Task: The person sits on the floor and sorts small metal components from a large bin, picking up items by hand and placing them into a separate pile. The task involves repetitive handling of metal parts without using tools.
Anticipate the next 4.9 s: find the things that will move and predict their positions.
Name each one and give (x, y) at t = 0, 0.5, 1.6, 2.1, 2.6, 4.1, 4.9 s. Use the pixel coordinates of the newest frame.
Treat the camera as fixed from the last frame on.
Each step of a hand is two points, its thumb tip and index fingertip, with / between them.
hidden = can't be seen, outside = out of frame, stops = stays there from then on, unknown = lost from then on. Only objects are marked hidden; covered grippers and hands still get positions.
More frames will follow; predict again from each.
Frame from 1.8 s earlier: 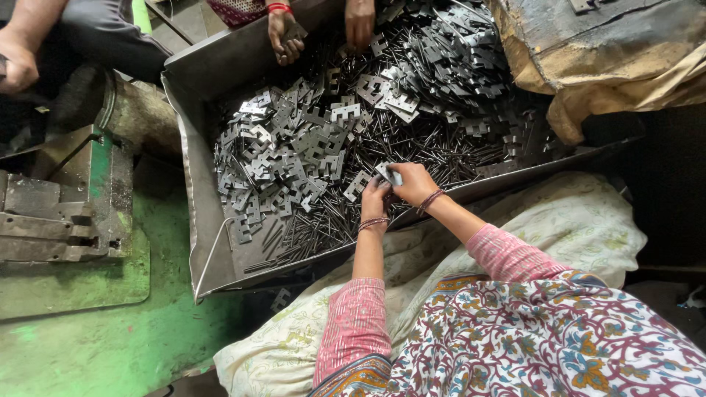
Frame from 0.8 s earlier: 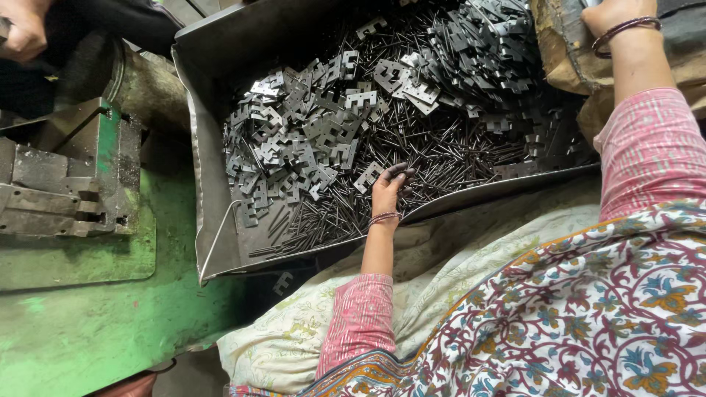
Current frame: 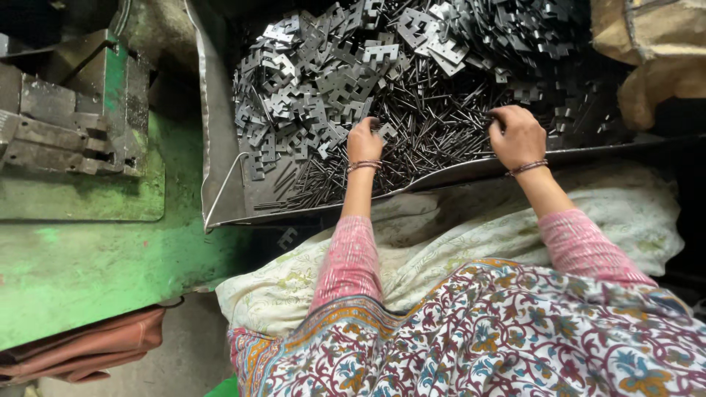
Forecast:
notched steel hinge plate: (384, 132) hidden (429, 102) (396, 149) (398, 145) (390, 143) outside
left hand: (374, 133)/(375, 122) (377, 137)/(375, 126) (430, 107)/(426, 100) (401, 144)/(394, 129) (413, 152)/(399, 131) (394, 141)/(389, 128) (432, 129)/(420, 115)
right hand: (490, 123)/(489, 118) (490, 119)/(491, 114) (487, 121)/(487, 114) (541, 108)/(539, 99) (551, 127)/(552, 115) (404, 165)/(403, 139) outside

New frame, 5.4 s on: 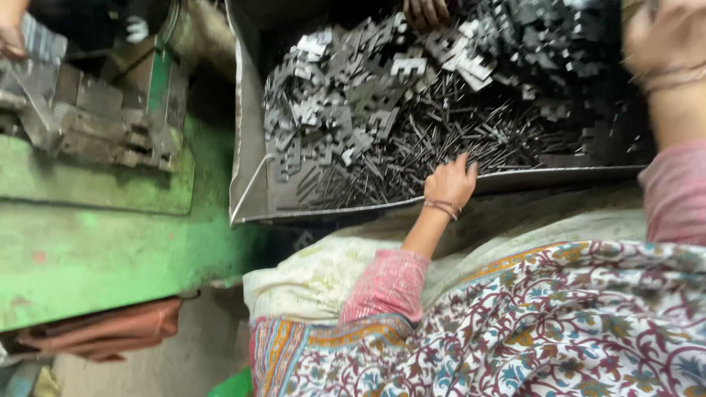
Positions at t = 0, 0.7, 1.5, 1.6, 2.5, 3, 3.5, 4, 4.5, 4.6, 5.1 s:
notched steel hinge plate: hidden hidden (424, 125) (430, 131) (465, 113) (452, 113) (408, 139) (416, 140) (423, 148) stops
left hand: (473, 166)/(463, 157) (392, 121)/(388, 113) (424, 131)/(418, 110) (427, 136)/(434, 125) (454, 113)/(455, 109) (455, 115)/(454, 106) (420, 137)/(419, 136) (428, 146)/(426, 140) (435, 151)/(433, 142) stops

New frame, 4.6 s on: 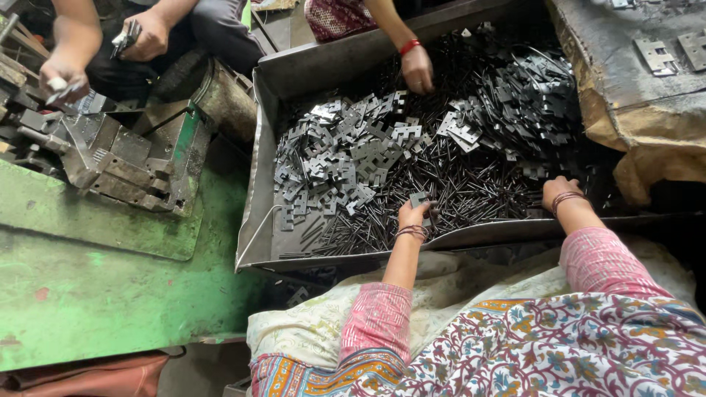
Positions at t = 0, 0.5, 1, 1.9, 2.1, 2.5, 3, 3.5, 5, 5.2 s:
notched steel hinge plate: (419, 200) (421, 204) (414, 205) (410, 207) (410, 205) (413, 205) (409, 208) stops
left hand: (428, 204)/(427, 196) (428, 203)/(427, 196) (421, 205)/(419, 198) (419, 208)/(415, 197) (420, 206)/(416, 196) (423, 206)/(419, 195) (421, 207)/(412, 195) stops
right hand: (550, 197)/(549, 192) (540, 189)/(536, 184) (517, 187)/(513, 181) (507, 135)/(512, 128) (517, 137)/(515, 133) (528, 166)/(530, 164) (507, 177)/(510, 173) (461, 153)/(462, 144) (534, 141)/(535, 128) (534, 142)/(532, 135)

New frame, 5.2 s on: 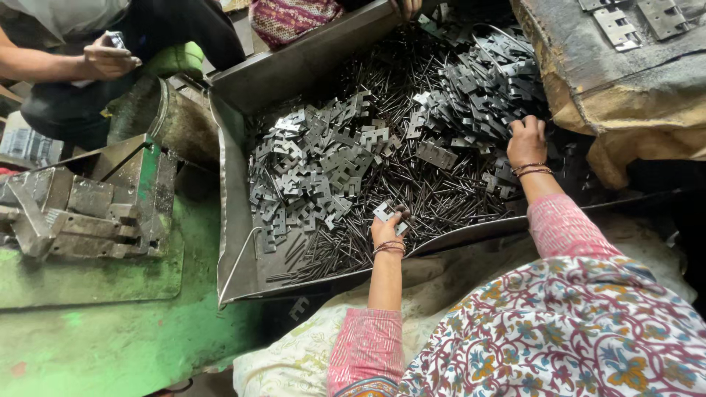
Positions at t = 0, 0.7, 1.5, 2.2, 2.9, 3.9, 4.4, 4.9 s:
notched steel hinge plate: (388, 216) (384, 229) (391, 235) (383, 228) (388, 230) (419, 203) (554, 48) outside
left hand: (399, 216)/(391, 204) (402, 216)/(395, 208) (387, 213)/(401, 209) (391, 210)/(396, 205) (387, 206)/(399, 201) (411, 213)/(404, 204) (433, 221)/(419, 218) (435, 216)/(420, 216)
right hand: (512, 137)/(510, 129) (435, 208)/(446, 203) (407, 213)/(406, 209) (400, 230)/(399, 216) (395, 231)/(395, 207) (425, 202)/(419, 194) (570, 42)/(559, 45) (540, 14)/(561, 6)

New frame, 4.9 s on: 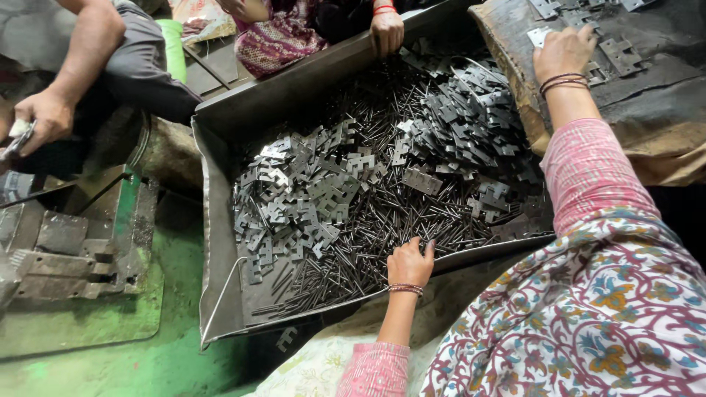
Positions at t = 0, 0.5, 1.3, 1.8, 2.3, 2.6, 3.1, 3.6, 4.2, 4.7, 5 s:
notched steel hinge plate: (541, 36) (577, 47) (577, 47) (577, 47) (577, 47) (577, 47) (577, 47) hidden hidden hidden hidden
notched steel hinge plate: hidden hidden hidden hidden hidden (380, 239) (399, 254) (394, 247) (389, 243) (382, 244) (393, 239)
left hand: (432, 243)/(417, 242) (429, 243)/(422, 236) (322, 211)/(316, 205) (323, 216)/(328, 211) (400, 257)/(399, 254) (384, 243)/(377, 225) (400, 246)/(399, 235) (396, 246)/(390, 237) (395, 238)/(388, 230) stops
right hand: (534, 49)/(554, 43) (443, 236)/(446, 232) (439, 251)/(451, 248) (437, 243)/(446, 220) (447, 265)/(455, 254) (446, 251)/(450, 247) (409, 275)/(402, 263) (409, 270)/(406, 259) (424, 272)/(415, 260) outside/(644, 394) outside/(628, 368)

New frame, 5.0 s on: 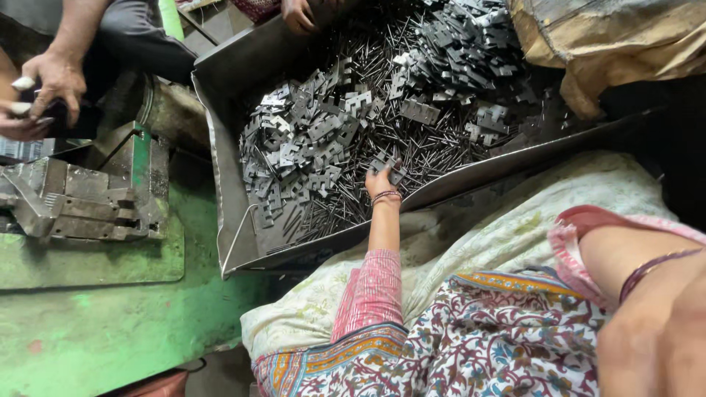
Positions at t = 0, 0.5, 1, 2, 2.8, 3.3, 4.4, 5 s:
notched steel hinge plate: (385, 167) (380, 164) (367, 173) (404, 180) (383, 175) (385, 173) (392, 178) (392, 177)
small dark metal piece: hidden hidden hidden hidden hidden hidden (482, 137) (459, 131)
left hand: (389, 165)/(382, 158) (388, 162)/(381, 155) (374, 169)/(368, 163) (414, 173)/(406, 167) (392, 171)/(386, 165) (395, 171)/(387, 163) (399, 174)/(392, 166) (400, 173)/(392, 165)
right hand: (527, 105)/(530, 62) (526, 109)/(537, 51) (568, 21)/outside (487, 124)/(523, 36) (462, 133)/(460, 124) (416, 124)/(412, 111) (488, 139)/(482, 127) (460, 138)/(462, 129)

